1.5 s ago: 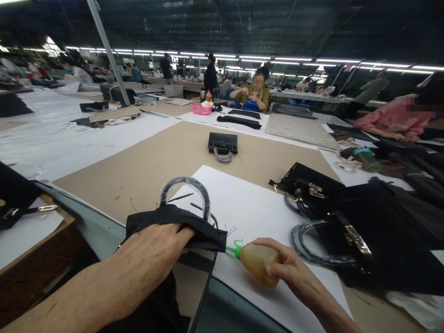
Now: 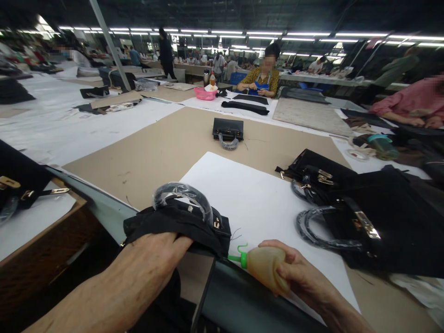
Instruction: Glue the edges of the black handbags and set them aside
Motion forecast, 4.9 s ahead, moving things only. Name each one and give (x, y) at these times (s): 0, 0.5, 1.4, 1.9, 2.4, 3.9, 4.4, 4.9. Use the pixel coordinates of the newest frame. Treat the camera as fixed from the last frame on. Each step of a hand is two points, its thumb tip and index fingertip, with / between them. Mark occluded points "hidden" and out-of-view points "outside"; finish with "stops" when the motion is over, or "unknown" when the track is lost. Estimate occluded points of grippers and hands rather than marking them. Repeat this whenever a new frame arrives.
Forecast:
glue squeeze bottle with green nozzle: (265, 267) (267, 268) (264, 297) (266, 328) (267, 332) hidden hidden (264, 329)
left hand: (147, 270)/(180, 259) (154, 265)/(182, 257) (156, 264)/(178, 257) (158, 260)/(180, 251) (165, 251)/(182, 248) (163, 250)/(182, 248) (162, 253)/(183, 246) (160, 256)/(178, 253)
right hand: (279, 268)/(262, 248) (280, 269)/(263, 248) (282, 303)/(259, 274) outside/(258, 298) outside/(259, 298) unknown

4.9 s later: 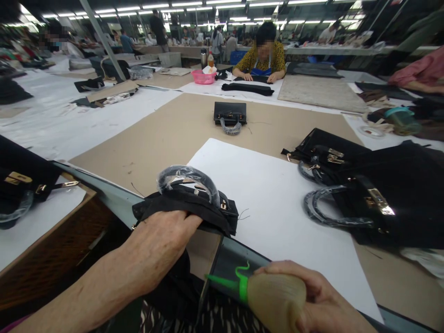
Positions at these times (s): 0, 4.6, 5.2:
black handbag with plastic-wrapped handles: (185, 233) hidden (267, 179)
glue squeeze bottle with green nozzle: (273, 300) outside (339, 106)
right hand: (291, 317)/(266, 274) outside (410, 89)/(343, 100)

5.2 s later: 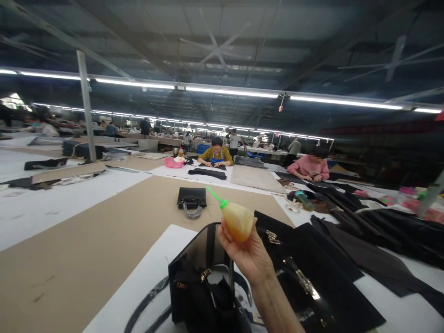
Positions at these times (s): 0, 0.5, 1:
glue squeeze bottle with green nozzle: (237, 220) (237, 223) (256, 225)
right hand: (255, 218)/(240, 215) (258, 221)/(246, 218) (275, 222)/(257, 216)

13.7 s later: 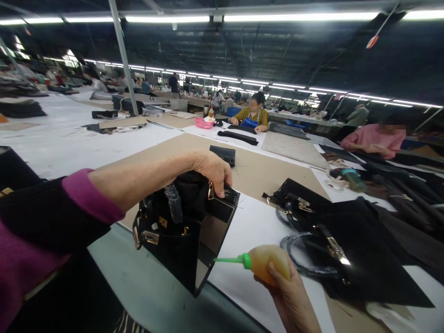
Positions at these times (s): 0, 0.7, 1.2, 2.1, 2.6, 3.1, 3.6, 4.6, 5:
black handbag with plastic-wrapped handles: (184, 227) (187, 222) (189, 223) (186, 225) (185, 227) (185, 230) (181, 238) (179, 246) (174, 250)
glue squeeze bottle with green nozzle: (267, 264) (256, 239) (255, 243) (252, 248) (254, 247) (253, 245) (252, 250) (250, 258) (250, 262)
left hand: (221, 197)/(226, 197) (222, 203)/(223, 205) (222, 205)/(224, 208) (220, 207)/(222, 210) (219, 210)/(222, 213) (217, 212)/(222, 215) (216, 220)/(219, 223) (211, 232)/(217, 237) (202, 242)/(219, 241)
right hand: (268, 258)/(269, 247) (271, 234)/(261, 230) (269, 237)/(258, 233) (263, 251)/(251, 238) (261, 249)/(255, 237) (259, 247)/(255, 237) (258, 250)/(253, 241) (259, 254)/(249, 251) (258, 258)/(250, 253)

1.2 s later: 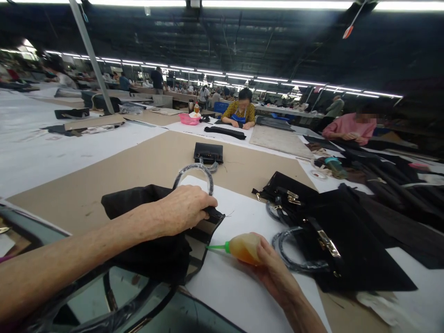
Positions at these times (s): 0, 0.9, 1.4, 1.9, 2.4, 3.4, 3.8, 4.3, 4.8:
black handbag with plastic-wrapped handles: (165, 239) (162, 243) (161, 245) (160, 249) (154, 260) (150, 272) (144, 278) (143, 286) (142, 288)
glue squeeze bottle with green nozzle: (246, 248) (243, 255) (245, 252) (244, 250) (243, 256) (241, 266) (242, 271) (242, 282) (242, 299)
left hand: (205, 212)/(208, 214) (203, 214)/(206, 217) (202, 218)/(206, 220) (200, 221)/(206, 223) (198, 232)/(203, 234) (192, 247)/(200, 252) (182, 261)/(202, 256) (177, 273)/(202, 256) (189, 265)/(203, 259)
right hand: (260, 242)/(248, 235) (254, 259)/(242, 242) (252, 254)/(246, 239) (250, 252)/(246, 239) (249, 256)/(244, 244) (250, 262)/(240, 257) (249, 266)/(241, 259) (250, 275)/(242, 269) (253, 293)/(242, 285)

